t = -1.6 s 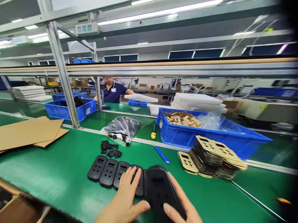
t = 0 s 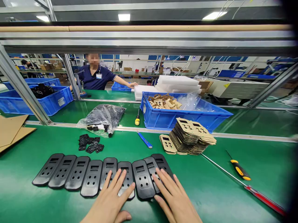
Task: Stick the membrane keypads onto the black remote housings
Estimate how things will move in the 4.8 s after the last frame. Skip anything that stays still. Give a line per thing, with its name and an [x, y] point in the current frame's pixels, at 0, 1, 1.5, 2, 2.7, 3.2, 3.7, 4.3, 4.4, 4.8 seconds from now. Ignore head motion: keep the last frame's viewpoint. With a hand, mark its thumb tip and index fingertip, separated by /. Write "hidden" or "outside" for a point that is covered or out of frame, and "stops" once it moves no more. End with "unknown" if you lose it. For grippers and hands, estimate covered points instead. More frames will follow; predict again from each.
black remote housing: [125, 178] [119, 169] stops
black remote housing: [162, 167] [166, 176] [164, 175] stops
bunch of black membrane keypads: [84, 142] [84, 142] [84, 142] [84, 144] [114, 168] [116, 178] [120, 195] [125, 199] [125, 199] [127, 199]
left hand: [124, 214]/[136, 184] [110, 196]/[113, 171] [73, 192]/[72, 166] [81, 149]/[81, 140] [110, 170]/[112, 164] [112, 181]/[116, 167] [114, 190]/[118, 181] [115, 191]/[122, 188] [114, 191]/[123, 186] [115, 186]/[122, 185]

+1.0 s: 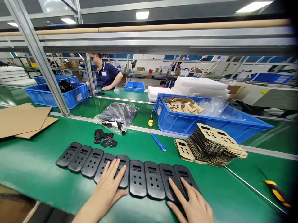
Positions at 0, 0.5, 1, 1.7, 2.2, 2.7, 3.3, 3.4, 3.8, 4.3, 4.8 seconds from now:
bunch of black membrane keypads: [99, 136] [99, 136] [98, 137] [128, 164] [130, 173] [134, 190] [138, 195] [139, 195] [140, 195] [141, 189] [138, 176]
left hand: [122, 190]/[127, 167] [89, 178]/[89, 156] [97, 141]/[97, 133] [125, 165]/[127, 159] [127, 175]/[132, 163] [129, 184]/[134, 176] [129, 185]/[137, 184] [129, 185]/[137, 182] [129, 181]/[136, 181] [129, 174]/[130, 178] [122, 175]/[124, 168]

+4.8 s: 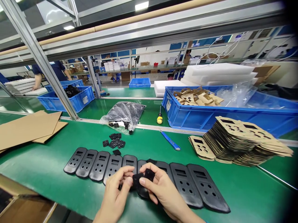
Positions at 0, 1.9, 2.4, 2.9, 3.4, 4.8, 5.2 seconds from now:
bunch of black membrane keypads: [149, 178] hidden [151, 205] [150, 200] [149, 199] hidden hidden
black membrane keypad: [137, 181] [72, 165] [74, 161] stops
black membrane keypad: hidden hidden [132, 183] [85, 163] stops
black membrane keypad: hidden hidden hidden hidden hidden [132, 190] [98, 163]
left hand: [131, 178]/[133, 170] [69, 164]/[77, 163] [127, 179]/[131, 179] [81, 157]/[88, 153] [84, 168]/[89, 164] [131, 193]/[131, 178] [101, 164]/[102, 161]

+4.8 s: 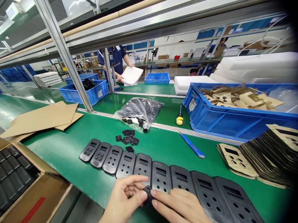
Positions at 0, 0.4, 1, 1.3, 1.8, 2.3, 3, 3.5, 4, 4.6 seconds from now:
black membrane keypad: [148, 193] [112, 157] [112, 161] [112, 161] hidden hidden hidden [112, 160] stops
black membrane keypad: [129, 149] [129, 149] [129, 149] [129, 149] [131, 148] [127, 168] [126, 170] stops
black membrane keypad: [118, 138] [118, 138] [118, 138] [118, 138] [118, 138] [118, 138] [118, 138] [118, 136] [143, 168] [143, 172]
left hand: [147, 195]/[146, 179] [114, 158]/[115, 155] [110, 164]/[114, 158] [111, 165]/[114, 160] [129, 149]/[130, 148] [127, 174]/[130, 166] [125, 174]/[131, 172] [121, 136]/[122, 136] [140, 163]/[142, 162] [140, 162]/[143, 161]
right hand: [172, 216]/[152, 201] [165, 208]/[148, 194] [162, 205]/[147, 194] [161, 203]/[147, 193] [160, 202]/[147, 194] [159, 204]/[146, 195] [159, 202]/[146, 195] [159, 201]/[147, 194] [165, 187]/[154, 182] [167, 180]/[157, 175]

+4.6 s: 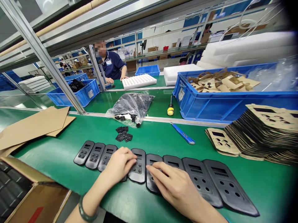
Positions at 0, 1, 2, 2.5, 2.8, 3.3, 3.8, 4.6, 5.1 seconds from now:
black membrane keypad: hidden hidden [122, 134] [157, 154] [176, 169] [178, 179] [181, 182] stops
black membrane keypad: hidden hidden hidden hidden [127, 137] [137, 139] [183, 172] [202, 186] [204, 185]
left hand: [134, 157]/[137, 156] [159, 184]/[160, 180] [124, 136]/[124, 133] [148, 148]/[150, 143] [125, 137]/[128, 134] [135, 139]/[137, 140] [178, 171]/[178, 167] [181, 183]/[184, 184] [178, 182]/[184, 183]
right hand: [158, 172]/[148, 169] [166, 159]/[159, 157] [160, 159]/[152, 158] [161, 157]/[154, 151] [179, 166]/[171, 164] [183, 181]/[174, 172] [188, 172]/[181, 167] [208, 184]/[197, 175] [207, 182]/[196, 176]

